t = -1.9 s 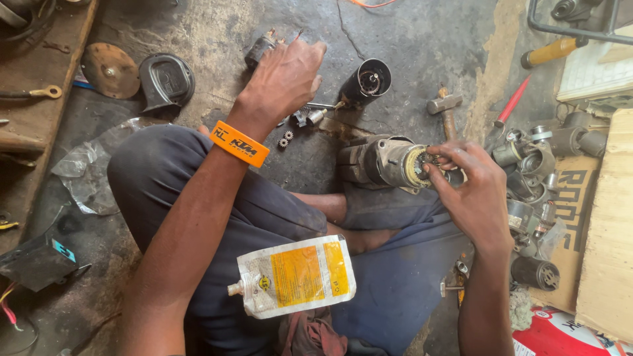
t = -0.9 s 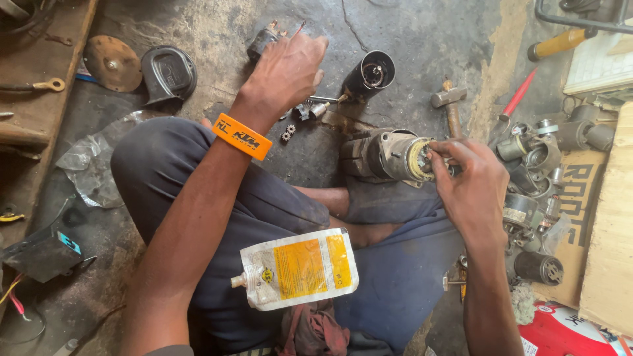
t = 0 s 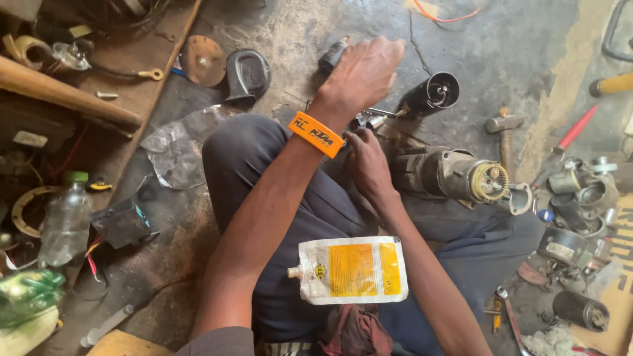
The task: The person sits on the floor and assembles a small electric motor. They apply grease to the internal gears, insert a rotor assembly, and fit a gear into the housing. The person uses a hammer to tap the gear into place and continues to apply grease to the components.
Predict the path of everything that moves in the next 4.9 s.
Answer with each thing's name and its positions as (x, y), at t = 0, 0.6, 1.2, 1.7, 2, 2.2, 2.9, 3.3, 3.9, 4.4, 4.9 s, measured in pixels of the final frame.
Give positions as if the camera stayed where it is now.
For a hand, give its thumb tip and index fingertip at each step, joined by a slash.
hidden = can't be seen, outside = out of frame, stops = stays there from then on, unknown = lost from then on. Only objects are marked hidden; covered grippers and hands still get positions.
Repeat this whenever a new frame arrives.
small steel planet gear: (405, 183) (453, 226) (500, 189) (496, 191) stops
small steel planet gear: (346, 142) (346, 142) (346, 142) (346, 142) (346, 142) (346, 142) (342, 141) (477, 248) (485, 188) (488, 187) (482, 187)
left hand: (389, 66)/(388, 56) (387, 82)/(379, 69) (387, 84)/(377, 72) (386, 84)/(377, 70) (385, 85)/(376, 72) (386, 85)/(377, 72) (387, 82)/(381, 66) (388, 90)/(381, 76) (377, 96)/(370, 82) (374, 95)/(370, 83) (372, 97)/(367, 85)
right hand: (350, 152)/(345, 133) (451, 232)/(450, 213) (498, 195)/(508, 177) (506, 215)/(505, 186) (520, 219)/(538, 180) (512, 228)/(508, 188) (341, 151)/(341, 142) (492, 245)/(471, 230) (484, 194)/(497, 182) (497, 213)/(493, 186) (496, 205)/(490, 179)

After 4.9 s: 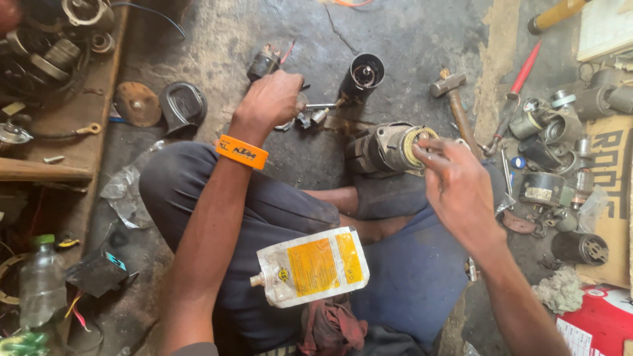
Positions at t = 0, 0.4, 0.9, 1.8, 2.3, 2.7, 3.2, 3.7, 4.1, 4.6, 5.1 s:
white and yellow grease pouch: (313, 267) (313, 267) (313, 267) (313, 267) (315, 273) (315, 283) (371, 232) (359, 211) (361, 212) (364, 214) (356, 219)
left hand: (299, 101)/(293, 91) (296, 101)/(290, 92) (293, 97)/(292, 92) (302, 121)/(300, 117) (304, 132)/(296, 118) (308, 124)/(300, 117) (366, 153)/(360, 153) (375, 182)/(377, 174) (371, 178)/(378, 170) (375, 183)/(379, 176) (380, 195)/(386, 182)
right hand: (430, 169)/(414, 147) (460, 188)/(481, 139) (444, 184)/(455, 140) (330, 209)/(333, 205) (288, 306)/(271, 262) (291, 293)/(286, 243) (400, 222)/(404, 211) (384, 184)/(386, 169) (384, 185)/(386, 174) (386, 194)/(398, 157) (390, 191)/(395, 166)

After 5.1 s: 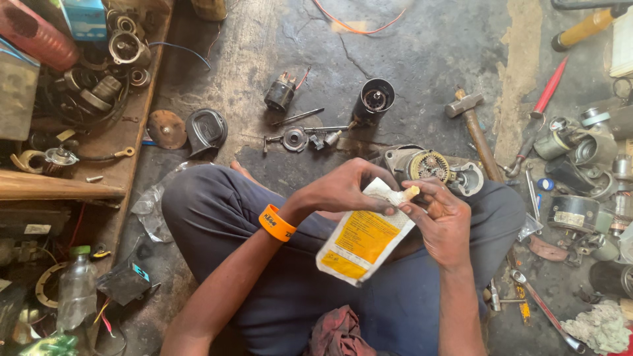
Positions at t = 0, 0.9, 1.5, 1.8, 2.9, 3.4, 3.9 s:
white and yellow grease pouch: (366, 234) (368, 244) (352, 236) stops
left hand: (390, 211)/(397, 198) (392, 212)/(394, 209) (377, 211)/(372, 202) (375, 215)/(370, 203) (372, 213)/(367, 199) stops
right hand: (401, 207)/(407, 183) (407, 214)/(418, 187) (414, 199)/(435, 150) (428, 199)/(449, 147) (423, 212)/(434, 173) (430, 203)/(454, 174) (427, 206)/(442, 170)

